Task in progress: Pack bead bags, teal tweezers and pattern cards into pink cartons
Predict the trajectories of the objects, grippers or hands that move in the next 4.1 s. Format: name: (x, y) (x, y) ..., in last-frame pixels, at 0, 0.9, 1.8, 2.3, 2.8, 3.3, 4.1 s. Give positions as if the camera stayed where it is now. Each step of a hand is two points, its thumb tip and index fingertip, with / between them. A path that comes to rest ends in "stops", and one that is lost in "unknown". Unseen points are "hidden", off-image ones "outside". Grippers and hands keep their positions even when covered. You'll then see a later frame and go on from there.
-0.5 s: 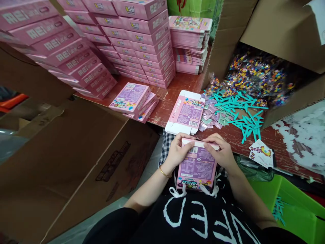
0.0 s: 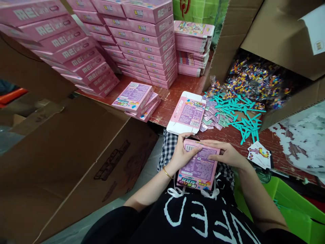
pink carton: (197, 166) (133, 90) (126, 91) stops
pink carton: (188, 113) (187, 115) (203, 151) (201, 148) (201, 150) (203, 152) (213, 180)
left hand: (200, 148)/(191, 134) (150, 99)/(147, 95) (197, 148)/(204, 152) (202, 133)/(197, 126) (200, 131)/(194, 129) (209, 141)/(203, 138) (201, 164)/(207, 164)
right hand: (209, 159)/(203, 145) (197, 108)/(197, 108) (222, 136)/(236, 126) (216, 132)/(207, 134) (210, 135)/(209, 138) (214, 142)/(209, 137) (230, 171)/(219, 177)

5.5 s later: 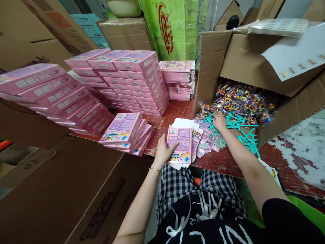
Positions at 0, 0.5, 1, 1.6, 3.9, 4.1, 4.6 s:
bag of colored beads: hidden hidden hidden hidden (221, 171) (224, 172) (215, 184)
pattern card with white pegboard: hidden hidden hidden hidden (314, 151) (246, 166) (215, 167)
left hand: (178, 143)/(166, 133) (181, 146)/(167, 134) (182, 164)/(179, 149) (181, 160)/(180, 146) (220, 165)/(221, 164) (223, 170)/(222, 164) (217, 168)/(212, 163)
right hand: (214, 118)/(213, 114) (206, 136)/(209, 134) (206, 120)/(207, 118) (215, 118)/(217, 112) (310, 148)/(306, 153) (252, 165)/(250, 166) (237, 147)/(232, 143)

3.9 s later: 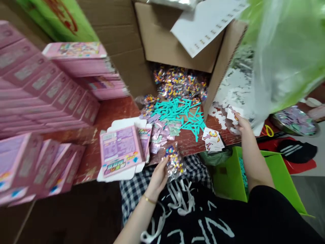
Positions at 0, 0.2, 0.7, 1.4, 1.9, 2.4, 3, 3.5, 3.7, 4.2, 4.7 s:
pink carton: (121, 150) (121, 150) (121, 150) (121, 150) (121, 150) (121, 150) (119, 156) (138, 185) (152, 200) (155, 207) (155, 202)
bag of colored beads: (174, 161) (175, 162) (169, 178) (169, 169) (174, 168) (157, 183) hidden hidden hidden hidden hidden
pattern card with white pegboard: (233, 115) (194, 146) (166, 161) (164, 154) (171, 155) (155, 165) (137, 145) (135, 121) (142, 145) (143, 171) hidden
teal tweezers: hidden hidden hidden (166, 150) (172, 154) (157, 160) (141, 142) (144, 124) (149, 140) (162, 168) (161, 171)
left hand: (170, 157)/(173, 154) (170, 161)/(173, 154) (167, 162)/(164, 158) (164, 154)/(164, 151) (173, 155)/(172, 151) (156, 170)/(152, 159) (110, 149)/(100, 147) (124, 188)/(114, 178) (141, 196)/(132, 187) (145, 198)/(138, 188) (142, 194)/(135, 188)
right hand: (231, 114)/(230, 118) (197, 144)/(198, 145) (187, 131)/(183, 130) (172, 162)/(161, 161) (159, 137)/(159, 133) (168, 129)/(169, 123) (136, 139)/(141, 134) (138, 124)/(145, 116) (142, 138)/(151, 125) (153, 177)/(159, 168) (158, 162)/(158, 165)

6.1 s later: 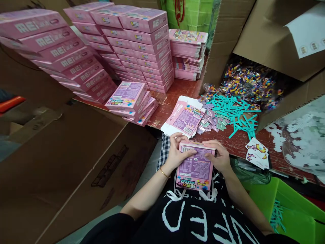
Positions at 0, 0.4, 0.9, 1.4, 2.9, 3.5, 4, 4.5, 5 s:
pink carton: (195, 167) (197, 167) (194, 147) (120, 89) stops
pink carton: (185, 118) (185, 118) (185, 118) (185, 118) (202, 161) (202, 161) (205, 152) (214, 180) (185, 142)
left hand: (195, 149)/(186, 137) (191, 144)/(189, 145) (179, 145)/(175, 135) (102, 78)/(97, 77) (204, 136)/(199, 133) (201, 132)/(201, 132) (197, 127)/(191, 126) (205, 166)/(207, 163) (189, 152)/(181, 147)
right hand: (205, 153)/(205, 145) (208, 141)/(204, 141) (219, 134)/(220, 125) (204, 138)/(203, 137) (216, 137)/(216, 145) (216, 136)/(213, 135) (216, 157)/(221, 132) (232, 177)/(220, 180) (233, 116)/(232, 114)

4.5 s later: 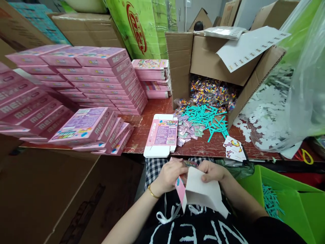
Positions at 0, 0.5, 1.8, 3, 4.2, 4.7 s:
pink carton: (199, 190) (166, 159) (159, 136) stops
pattern card with white pegboard: hidden hidden hidden hidden (260, 127) (225, 129)
left hand: (186, 179)/(188, 175) (170, 169)/(161, 167) (186, 145)/(182, 130) (200, 161)/(204, 156) (200, 107)/(199, 102) (209, 113)/(205, 115)
right hand: (207, 181)/(201, 188) (206, 122)/(205, 121) (197, 143)/(199, 140) (231, 145)/(234, 136) (255, 127)/(257, 127) (228, 127)/(226, 126)

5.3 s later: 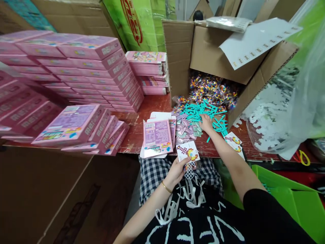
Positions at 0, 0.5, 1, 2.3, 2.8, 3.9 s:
pink carton: (157, 138) (157, 138) (159, 140) (172, 182) (178, 185) (173, 186)
pattern card with white pegboard: (187, 153) (187, 152) (165, 114) hidden hidden hidden
teal tweezers: hidden (193, 150) (166, 116) hidden hidden hidden
left hand: (192, 157)/(191, 153) (188, 156)/(188, 151) (157, 142)/(140, 132) (163, 182)/(156, 172) (162, 175)/(160, 166) (154, 168)/(155, 165)
right hand: (200, 121)/(200, 116) (199, 135)/(197, 132) (162, 114)/(167, 107) (167, 164)/(167, 164) (169, 164)/(175, 165) (171, 162)/(170, 160)

